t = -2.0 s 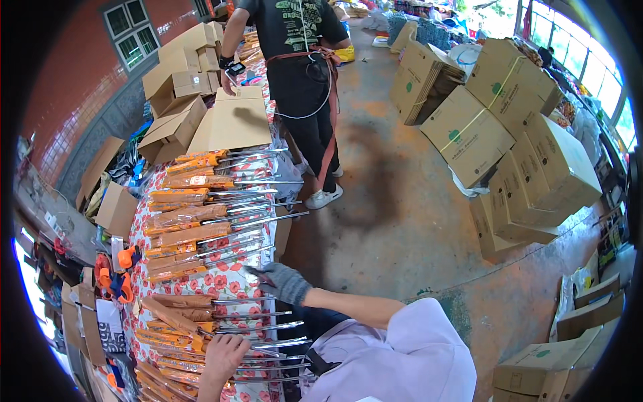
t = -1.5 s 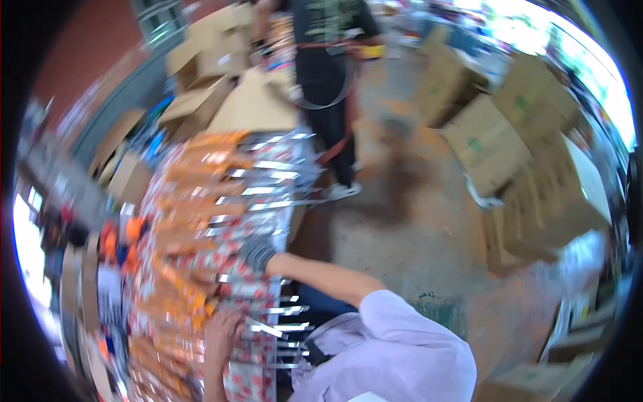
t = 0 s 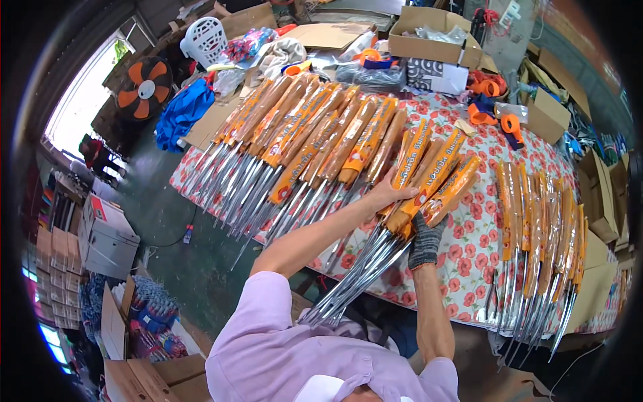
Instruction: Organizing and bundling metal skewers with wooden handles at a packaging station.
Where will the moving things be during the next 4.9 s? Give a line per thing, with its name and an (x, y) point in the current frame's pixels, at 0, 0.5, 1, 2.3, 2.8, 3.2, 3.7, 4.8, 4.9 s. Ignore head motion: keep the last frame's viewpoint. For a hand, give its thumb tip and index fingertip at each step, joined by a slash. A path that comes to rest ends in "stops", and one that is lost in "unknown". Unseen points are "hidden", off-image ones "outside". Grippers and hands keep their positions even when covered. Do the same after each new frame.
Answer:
bundle of orange-sleeved metal rods: (412, 196) (292, 135) (289, 130) (361, 146) (361, 146) (361, 146) hidden hidden hidden
dark-handled pliers: (491, 296) (491, 296) (491, 296) (491, 296) (495, 291) (522, 330) (571, 305) hidden hidden
metal rod with orange sleeve: hidden hidden hidden (515, 246) (515, 246) (514, 245) (491, 267) stops
left hand: (418, 191)/(397, 168) (297, 122)/(292, 97) (281, 113)/(270, 96) (403, 153)/(419, 138) (488, 257)/(505, 254) (490, 279)/(504, 280) (531, 277)/(548, 270) (521, 263)/(536, 251) (512, 275)/(529, 265)
right hand: (413, 211)/(440, 206) (303, 146)/(340, 132) (311, 130)/(336, 112) (459, 268)/(472, 265) (481, 292)/(484, 293) (510, 318)/(512, 324) (563, 306)/(561, 310) (539, 291)/(544, 288) (541, 299)/(547, 298)

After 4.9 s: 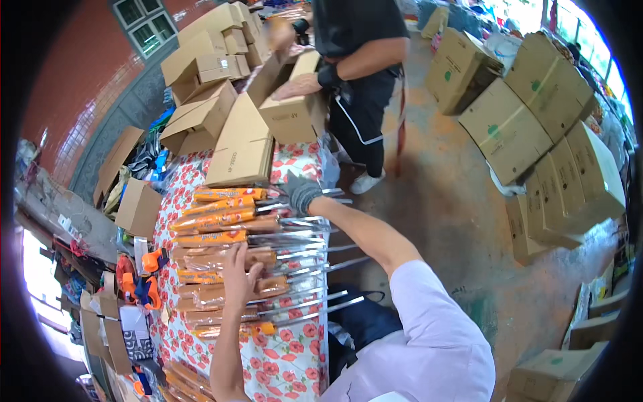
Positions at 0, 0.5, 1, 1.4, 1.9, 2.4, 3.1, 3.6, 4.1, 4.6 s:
dark-handled pliers: hidden (386, 247) (381, 316) (373, 315) (371, 315) (373, 318) (372, 318) (370, 318) (370, 320) (387, 315)
metal rod with orange sleeve: (257, 329) (259, 333) (267, 346) (272, 353) (272, 354) (272, 352) (272, 349) (269, 350) (272, 352) (270, 357)
left hand: (258, 269)/(242, 251) (309, 325)/(306, 312) (333, 320)/(334, 313) (335, 322)/(334, 315) (336, 323)/(335, 317) (337, 324)/(337, 321) (343, 322)/(342, 316) (342, 322)/(341, 315) (344, 323)/(344, 318) (338, 333)/(335, 326)
right hand: (277, 199)/(276, 188) (377, 255)/(379, 249) (375, 320)/(375, 303) (364, 321)/(367, 299) (362, 321)/(365, 299) (363, 324)/(366, 301) (362, 323)/(365, 299) (361, 321)/(362, 304) (361, 322)/(362, 308) (375, 320)/(375, 307)

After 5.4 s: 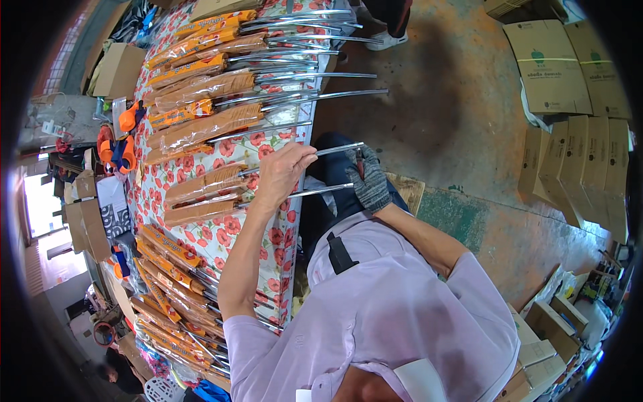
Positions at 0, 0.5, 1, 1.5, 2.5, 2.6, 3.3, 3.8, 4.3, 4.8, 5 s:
dark-handled pliers: (360, 166) (359, 167) (360, 170) (385, 167) (361, 166) (361, 166) (361, 168) (359, 169) (360, 168) (359, 170) (379, 176)
metal rod with orange sleeve: (234, 176) (233, 177) (232, 180) (225, 208) stops
metal rod with orange sleeve: (201, 147) (201, 147) (201, 147) (201, 147) (230, 174) (229, 174) (227, 180) (228, 182) (228, 182) (229, 184) (229, 192)
left hand: (314, 158)/(312, 151) (315, 161)/(313, 152) (317, 162)/(315, 154) (280, 150)/(274, 138) (314, 160)/(309, 152) (314, 160)/(309, 153) (320, 161)/(319, 151) (319, 160)/(318, 153) (319, 160)/(318, 153) (319, 163)/(319, 156) (313, 179)/(313, 171)
right hand: (346, 170)/(356, 146) (345, 171)/(353, 149) (348, 175)/(351, 159) (372, 174)/(377, 162) (347, 167)/(353, 151) (347, 167)/(353, 151) (347, 171)/(353, 153) (347, 169)/(355, 150) (349, 169)/(352, 151) (348, 172)/(351, 160) (363, 176)/(368, 161)

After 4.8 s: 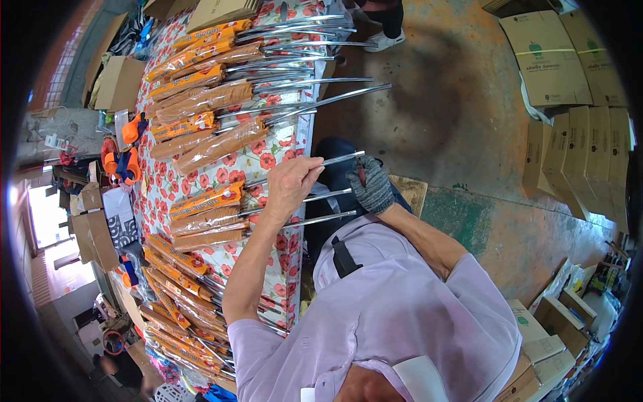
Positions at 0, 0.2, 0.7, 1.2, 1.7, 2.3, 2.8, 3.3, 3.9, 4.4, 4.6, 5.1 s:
dark-handled pliers: (361, 174) (381, 179) (385, 158) (378, 174) (365, 171) (361, 171) (359, 170) (360, 171) (362, 171) (387, 167) (363, 162) (368, 162)
metal rod with orange sleeve: (253, 131) (253, 131) (254, 135) (240, 176) (238, 177) (235, 178) (233, 180) (232, 180) (231, 182) (228, 197) stops
metal rod with orange sleeve: (203, 139) (203, 139) (203, 139) (203, 139) (203, 139) (203, 139) (203, 139) (203, 139) (203, 139) (203, 139) (210, 141) (239, 161)
left hand: (320, 169)/(319, 162) (315, 184)/(315, 177) (346, 110)/(353, 97) (334, 162)/(334, 158) (333, 162)/(336, 151) (332, 159)/(333, 152) (330, 161)/(330, 156) (332, 160)/(331, 155) (332, 163)/(331, 159) (296, 148)/(289, 136) (285, 132)/(283, 123) (328, 150)/(326, 143)
right hand: (350, 177)/(352, 164) (365, 179)/(369, 164) (371, 161)/(373, 151) (365, 175)/(368, 158) (355, 172)/(357, 156) (347, 173)/(349, 157) (346, 171)/(349, 158) (345, 170)/(349, 158) (349, 177)/(352, 164) (373, 170)/(381, 157) (354, 165)/(353, 148) (355, 164)/(357, 147)

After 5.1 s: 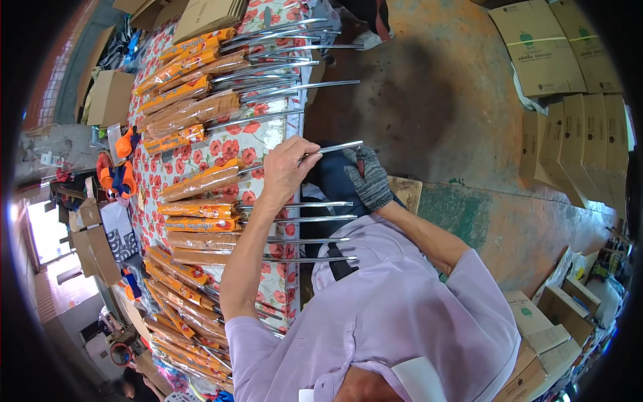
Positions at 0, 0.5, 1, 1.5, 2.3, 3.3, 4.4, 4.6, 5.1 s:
dark-handled pliers: (360, 165) (358, 168) (360, 171) (361, 171) (366, 167) (384, 173) (360, 154) stops
metal rod with orange sleeve: (229, 174) (228, 176) (228, 177) (229, 180) (229, 181) (224, 199) (226, 198) (226, 198) hidden
left hand: (318, 156)/(315, 150) (318, 159)/(314, 155) (326, 160)/(326, 151) (328, 160)/(327, 154) (328, 161)/(327, 155) (322, 203)/(321, 193) (314, 144)/(311, 137) (313, 144)/(310, 139) (323, 149)/(323, 138)
right hand: (347, 167)/(348, 150) (344, 169)/(347, 154) (349, 170)/(351, 155) (348, 169)/(351, 153) (353, 168)/(357, 148) (370, 174)/(377, 162) (345, 156)/(348, 143) (345, 155)/(346, 142) (350, 157)/(354, 145)

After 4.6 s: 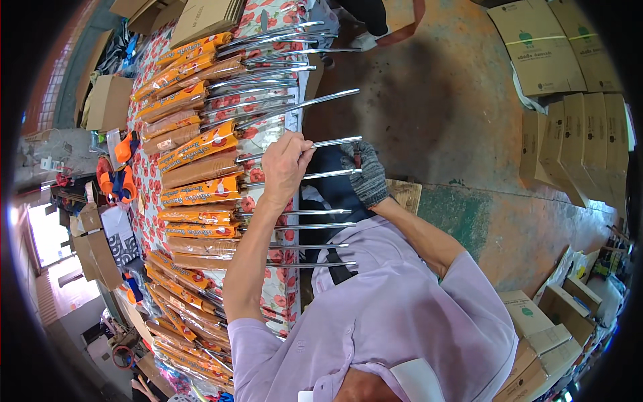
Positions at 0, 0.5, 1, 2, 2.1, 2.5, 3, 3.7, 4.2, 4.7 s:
dark-handled pliers: (357, 159) (359, 162) (358, 160) (370, 184) (384, 184) (374, 153) (364, 156) (358, 163) stops
metal rod with orange sleeve: (226, 188) (226, 188) (226, 188) (226, 200) stops
metal rod with orange sleeve: (227, 163) (228, 164) (227, 163) (225, 181) stops
metal rod with orange sleeve: (225, 136) (225, 136) (225, 136) (225, 136) (225, 136) (225, 139) (226, 153) (227, 160) stops
left hand: (311, 148)/(308, 144) (321, 154)/(321, 143) (321, 151)/(320, 144) (316, 186)/(315, 178) (312, 194)/(311, 186) (315, 113)/(318, 99) (318, 139)/(320, 131) (325, 150)/(327, 141) stops
right hand: (344, 159)/(344, 146) (348, 161)/(353, 149) (350, 162)/(354, 143) (359, 185)/(361, 170) (373, 185)/(376, 171) (360, 154)/(364, 141) (349, 161)/(351, 145) (343, 164)/(354, 146) (342, 163)/(353, 142) (341, 163)/(346, 148)

